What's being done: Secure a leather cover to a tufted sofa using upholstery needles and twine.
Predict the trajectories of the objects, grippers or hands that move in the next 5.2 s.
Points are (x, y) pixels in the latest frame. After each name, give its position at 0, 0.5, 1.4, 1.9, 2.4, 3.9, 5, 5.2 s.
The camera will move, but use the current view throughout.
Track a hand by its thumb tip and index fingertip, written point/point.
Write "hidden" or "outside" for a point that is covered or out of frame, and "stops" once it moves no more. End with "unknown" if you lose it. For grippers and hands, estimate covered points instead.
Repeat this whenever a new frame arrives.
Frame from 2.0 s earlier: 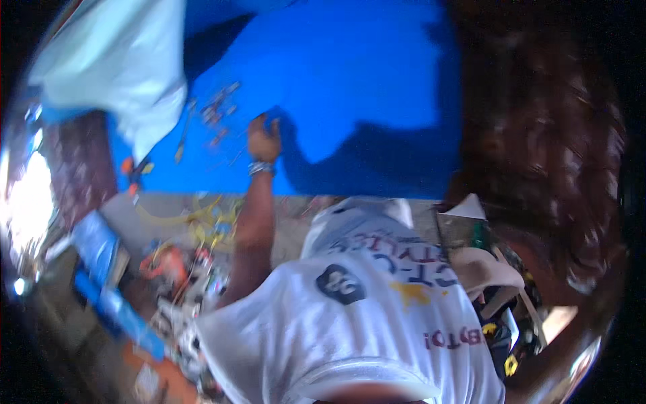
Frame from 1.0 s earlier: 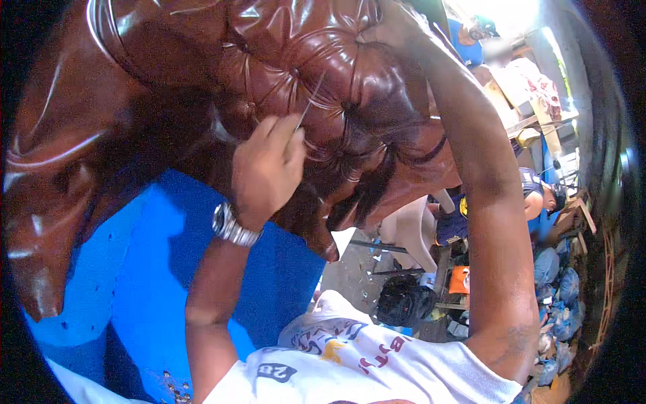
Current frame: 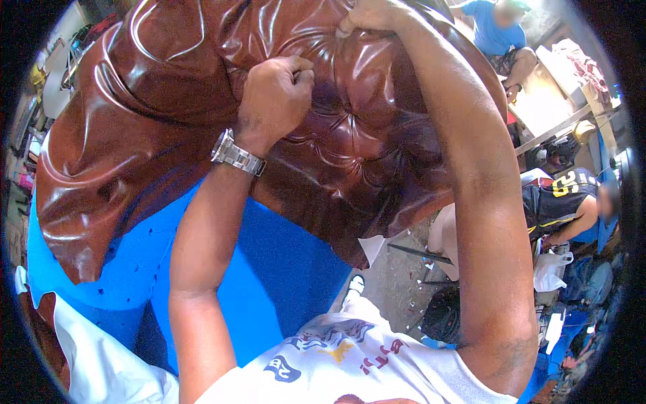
long metal upholstery needle: (314, 66) (326, 36) (331, 31) hidden hidden hidden hidden (316, 57)
upholstery button on orange twine: hidden hidden hidden hidden (236, 396) (284, 357) (338, 255) (355, 98)
glossy brown leather cover: (283, 111) (277, 112) (277, 113) (295, 115) (260, 120) (280, 104) stops
left hand: (313, 70)/(306, 66) (318, 38)/(306, 41) (303, 22)/(304, 33) (283, 369)/(289, 369) (251, 397)/(250, 396) (276, 367)/(274, 363) (325, 202)/(322, 198) (306, 78)/(300, 63)
right hand: (344, 34)/outside (340, 31)/outside (343, 20)/outside (303, 45)/(297, 26) (294, 134)/(283, 95) (298, 357)/(291, 349) (347, 214)/(342, 200) (364, 109)/(369, 104)

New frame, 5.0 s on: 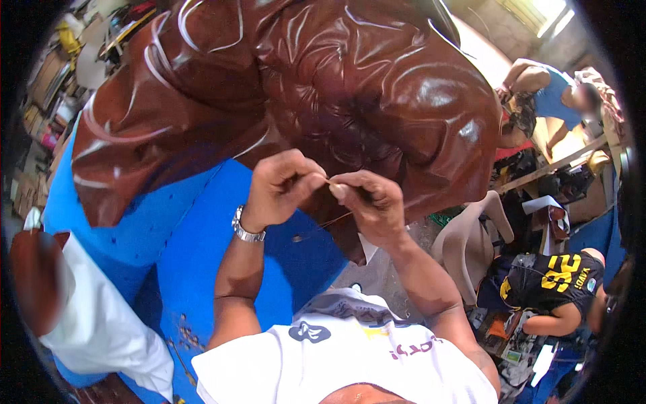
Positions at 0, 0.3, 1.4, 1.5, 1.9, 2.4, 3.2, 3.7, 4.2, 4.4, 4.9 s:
upholstery button on orange twine: (323, 224) (349, 100) (367, 145) (373, 145) (346, 132) (343, 126) (345, 127) (346, 140) (357, 136) (343, 140) (333, 125)
left hand: (317, 179)/(316, 176) (316, 82)/(312, 69) (322, 69)/(315, 64) (322, 68)/(315, 63) (322, 67)/(319, 63) (320, 67)/(319, 61) (317, 70)/(315, 63) (321, 68)/(319, 62) (321, 71)/(318, 62) (319, 75)/(315, 62) (300, 79)/(302, 66)
right hand: (334, 191)/(332, 180) (356, 109)/(359, 105) (333, 81)/(335, 72) (334, 80)/(336, 71) (332, 79)/(335, 76) (330, 77)/(329, 71) (327, 76)/(327, 68) (327, 73)/(327, 67) (325, 74)/(323, 68) (325, 75)/(325, 66) (319, 74)/(317, 65)

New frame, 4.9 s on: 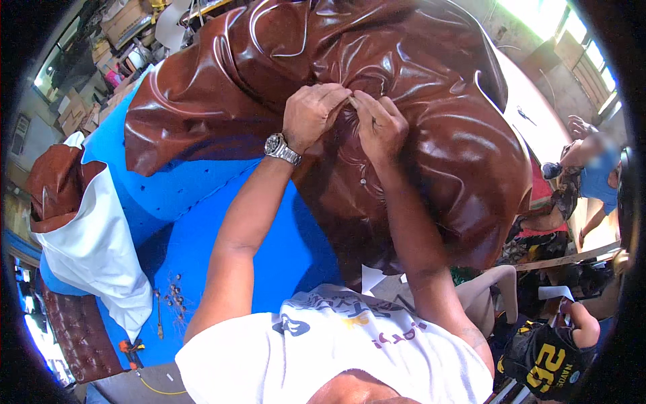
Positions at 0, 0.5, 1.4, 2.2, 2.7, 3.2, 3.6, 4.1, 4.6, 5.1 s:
upholstery button on orange twine: (360, 154) (347, 145) (351, 155) (386, 189) (375, 170) (351, 218) (360, 171) (335, 186) (336, 174) (327, 159)
left hand: (343, 103)/(346, 91) (297, 104)/(296, 104) (310, 115)/(314, 118) (343, 137)/(347, 143) (305, 149)/(309, 157) (316, 159)/(317, 163) (314, 155)/(315, 158) (309, 154)/(309, 157) (325, 163)/(329, 166) (344, 107)/(343, 109)
right hand: (360, 102)/(359, 94) (351, 119)/(371, 93) (363, 110)/(353, 115) (457, 144)/(449, 129) (521, 136)/(516, 112) (444, 117)/(433, 107) (513, 118)/(506, 105) (372, 124)/(370, 119) (341, 118)/(332, 121) (339, 124)/(335, 126)

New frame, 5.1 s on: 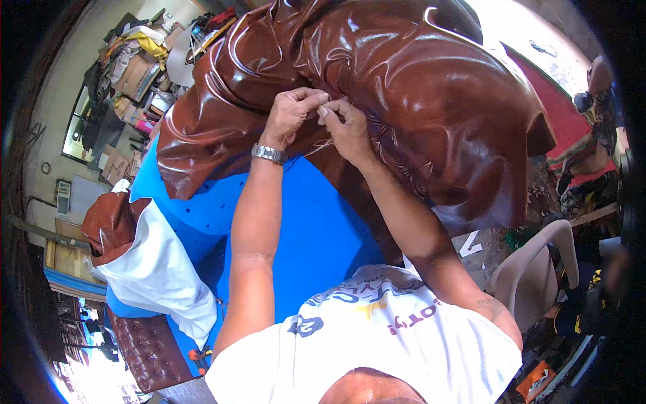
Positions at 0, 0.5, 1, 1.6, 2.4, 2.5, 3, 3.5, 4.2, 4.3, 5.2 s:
upholstery button on orange twine: (323, 144) (345, 133) (345, 137) (343, 132) (336, 129) (339, 129) (331, 130) (324, 129) (325, 113) (335, 114) (341, 69)
glossy brown leather cover: (353, 106) (353, 106) (353, 106) (353, 106) (353, 106) (353, 106) (353, 106) (353, 106) (338, 106) (341, 103) (356, 104)
left hand: (322, 93)/(325, 96) (323, 96)/(325, 90) (319, 95)/(323, 88) (317, 96)/(322, 88) (315, 97)/(322, 89) (315, 97)/(322, 89) (307, 91)/(314, 83) (293, 82)/(301, 86) (298, 105)/(306, 106) (306, 101)/(316, 100) (329, 48)/(330, 53)
right hand: (322, 111)/(321, 113) (345, 99)/(344, 94) (338, 94)/(339, 89) (334, 99)/(334, 94) (333, 97)/(330, 92) (332, 97)/(329, 92) (322, 92)/(320, 91) (328, 90)/(324, 90) (500, 80)/(518, 63) (497, 85)/(517, 72) (491, 88)/(514, 72)

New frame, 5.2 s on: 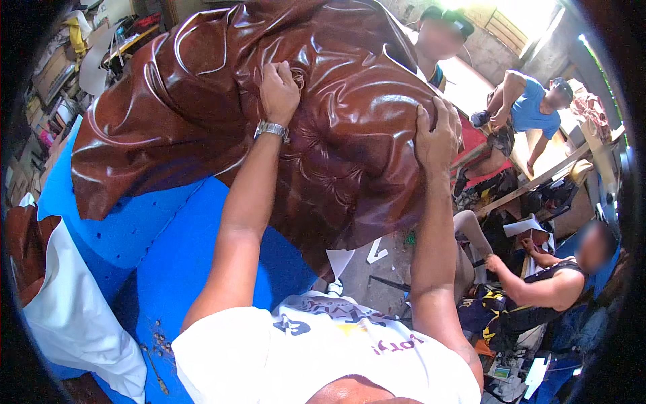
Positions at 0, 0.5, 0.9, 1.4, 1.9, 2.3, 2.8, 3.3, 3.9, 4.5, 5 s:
upholstery button on orange twine: (297, 83) (297, 82) (293, 87) (295, 92) (290, 94) (291, 101) (285, 98) (289, 124) (287, 155) stops
glossy brown leather cover: (283, 121) (281, 119) (279, 118) (280, 114) (278, 116) (280, 113) (276, 111) (276, 117) (273, 133) (283, 136) (274, 140)
left hand: (286, 62)/(281, 67) (284, 63)/(282, 68) (271, 66)/(276, 72) (260, 76)/(268, 75) (261, 77)/(266, 78) (271, 77)/(277, 76) (269, 80)/(272, 80) (262, 85)/(271, 83) (235, 311)/(224, 305) (242, 310)/(230, 301) (223, 320)/(213, 313)

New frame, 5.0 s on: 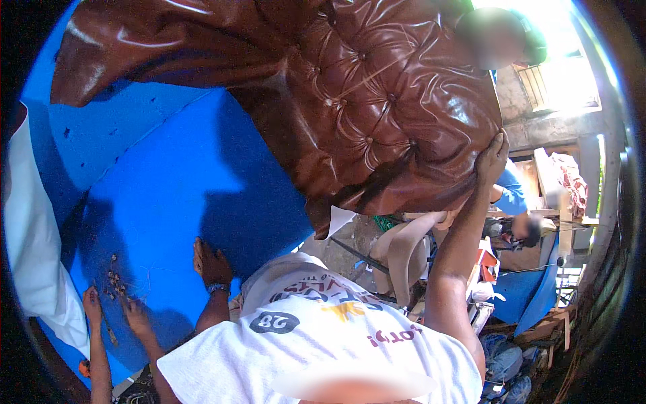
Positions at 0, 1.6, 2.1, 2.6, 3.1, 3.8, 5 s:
long metal upholstery needle: hidden hidden hidden (297, 55) (233, 174) (437, 39) hidden
glossy brown leather cover: (323, 76) (324, 67) (325, 63) (324, 48) (328, 46) (351, 53) (340, 52)
left hand: (190, 259)/(179, 248) (148, 274)/(135, 248) (216, 233)/(208, 226) (266, 38)/(285, 41) (241, 179)/(237, 175) (441, 33)/(447, 21) (390, 59)/(394, 55)
right hand: (507, 142)/(508, 136) (502, 140)/(503, 136) (495, 125)/(498, 119) (495, 68)/(493, 70) (443, 39)/(463, 40) (433, 48)/(452, 53) (425, 50)/(448, 20)

